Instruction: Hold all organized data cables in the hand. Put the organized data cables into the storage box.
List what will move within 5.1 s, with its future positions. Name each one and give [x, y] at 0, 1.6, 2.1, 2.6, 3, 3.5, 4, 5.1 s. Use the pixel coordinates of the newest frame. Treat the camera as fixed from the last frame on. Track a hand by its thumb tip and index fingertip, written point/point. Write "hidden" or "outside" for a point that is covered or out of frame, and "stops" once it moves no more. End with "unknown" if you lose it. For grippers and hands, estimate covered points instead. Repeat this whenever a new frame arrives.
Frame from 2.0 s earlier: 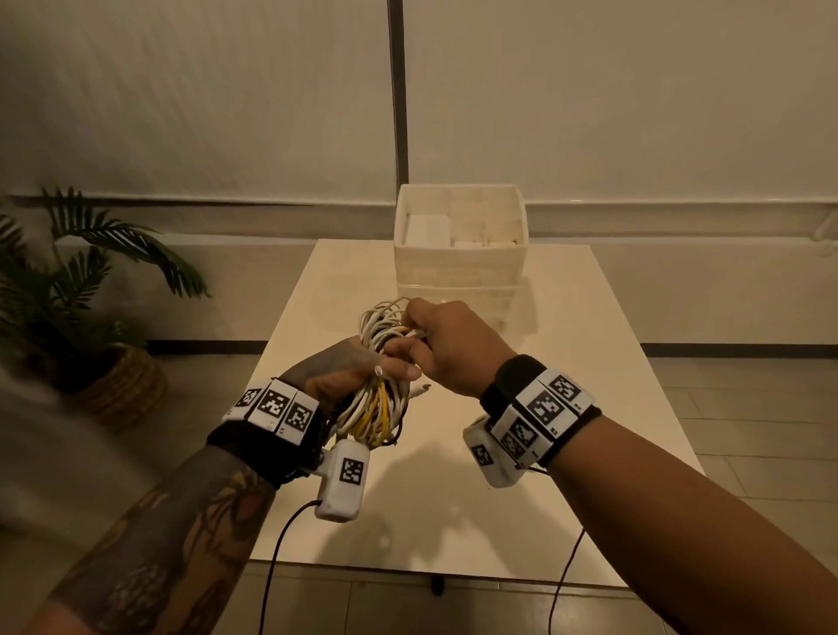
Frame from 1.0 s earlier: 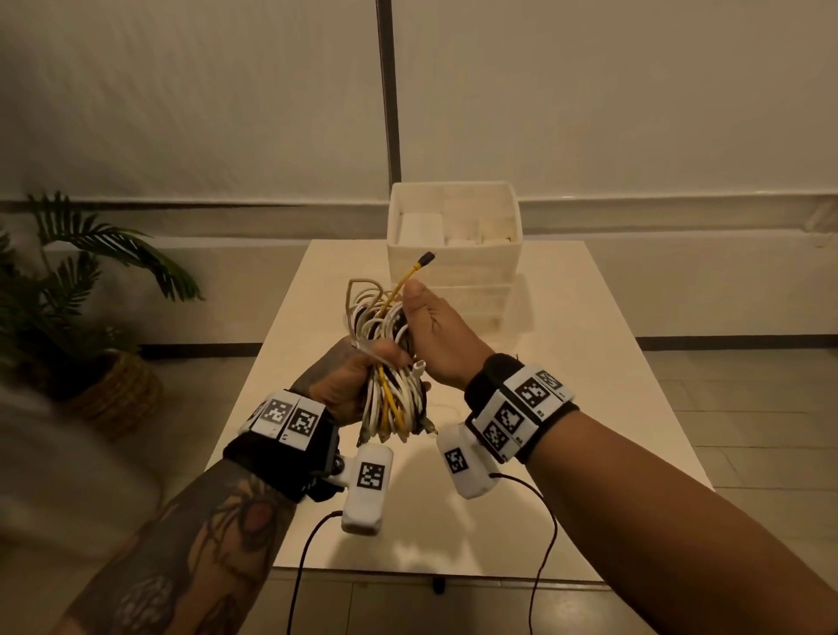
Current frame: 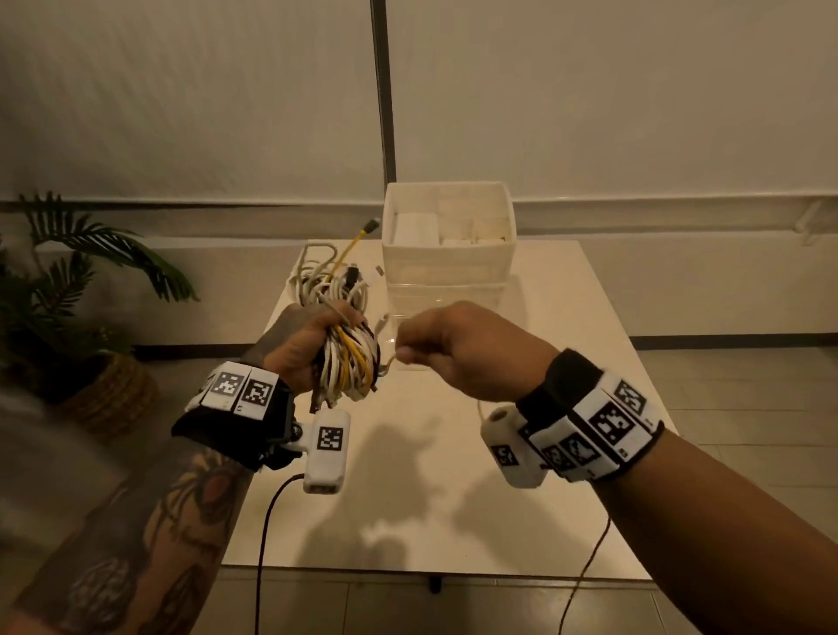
bundle of white, yellow and black data cables: [339, 327] [378, 351] [427, 357] [431, 351] [417, 298] [428, 307] [430, 329] [437, 339]
left hand: [368, 324]/[367, 329] [410, 347]/[421, 345] [434, 366]/[444, 356] [417, 348]/[422, 336] [400, 256]/[419, 261] [418, 247]/[419, 239] [426, 254]/[433, 243] [424, 250]/[430, 248]
right hand: [397, 349]/[408, 361] [400, 354]/[400, 368] [416, 362]/[395, 337] [414, 362]/[403, 342] [405, 311]/[399, 296] [437, 321]/[427, 289] [442, 342]/[431, 326] [431, 353]/[442, 321]

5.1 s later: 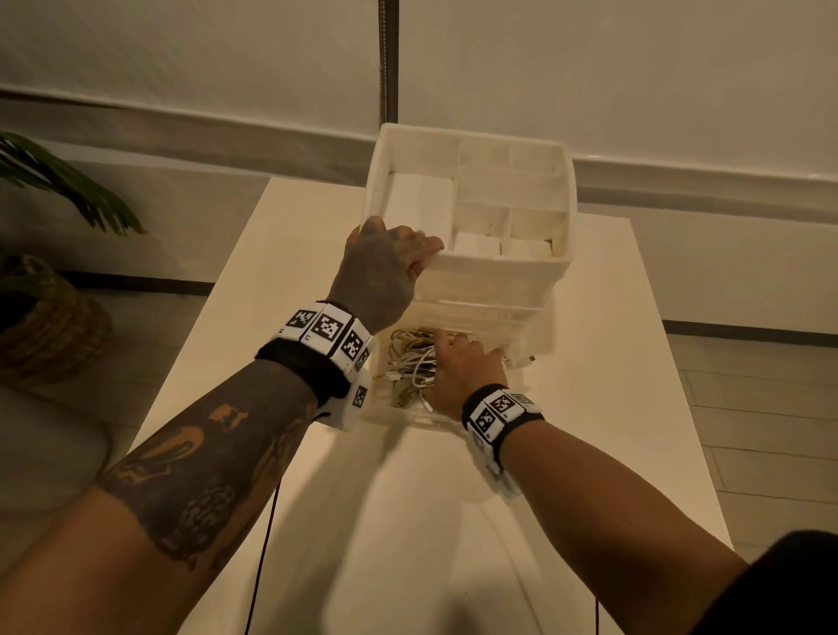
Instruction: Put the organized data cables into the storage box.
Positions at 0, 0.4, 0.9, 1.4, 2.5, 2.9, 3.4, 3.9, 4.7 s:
bundle of white, yellow and black data cables: [429, 363] [425, 361] [430, 362] [428, 363] [420, 348] [423, 346] [437, 348] [434, 346] [422, 337]
right hand: [419, 386]/[439, 335] [424, 374]/[432, 350] [417, 388]/[429, 352] [414, 396]/[425, 357] [408, 362]/[425, 326] [419, 357]/[416, 351] [373, 380]/[377, 336] [376, 375]/[387, 353] [398, 358]/[413, 332]

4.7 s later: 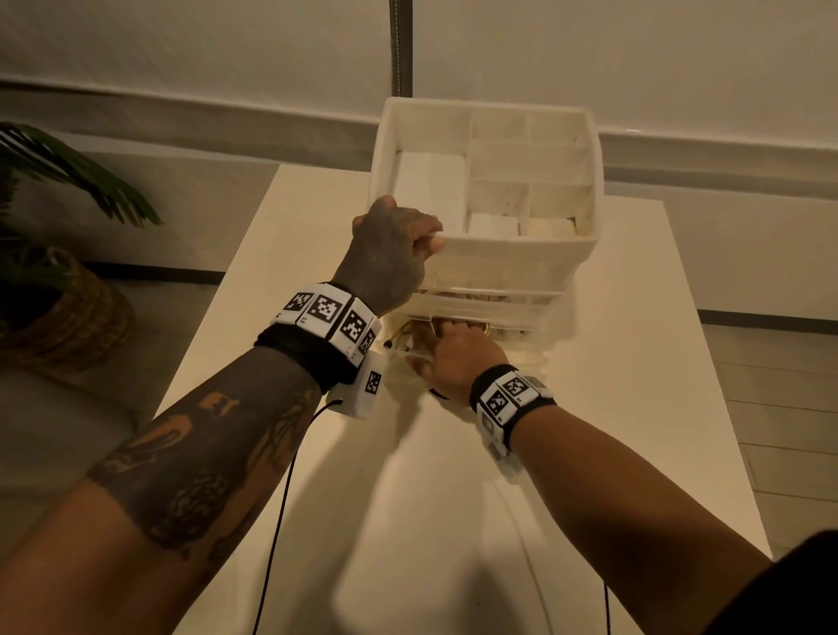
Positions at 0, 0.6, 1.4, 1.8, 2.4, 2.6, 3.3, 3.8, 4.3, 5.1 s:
bundle of white, yellow and black data cables: [436, 331] [440, 326] [444, 320] [443, 321] [448, 322] [449, 319] hidden hidden [442, 322] [442, 322]
right hand: [410, 354]/[426, 326] [444, 352]/[425, 328] [406, 352]/[398, 321] [395, 355]/[389, 313] [396, 319]/[401, 317] [400, 315]/[416, 325] [398, 306]/[413, 313] [406, 324]/[404, 311] [514, 357]/[511, 335] [503, 364]/[493, 343]

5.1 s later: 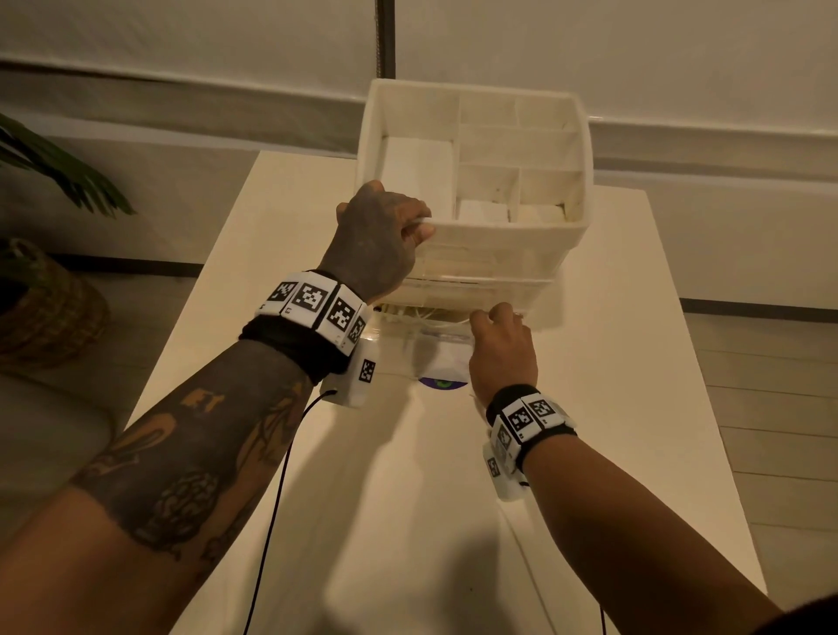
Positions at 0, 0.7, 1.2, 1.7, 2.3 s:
clear plastic drawer: [448, 351] [448, 351] [448, 351] [449, 344] [451, 319]
right hand: [491, 354]/[481, 332] [483, 317]/[508, 310] [456, 323]/[463, 325] [370, 358]/[387, 298] [406, 366]/[420, 328]

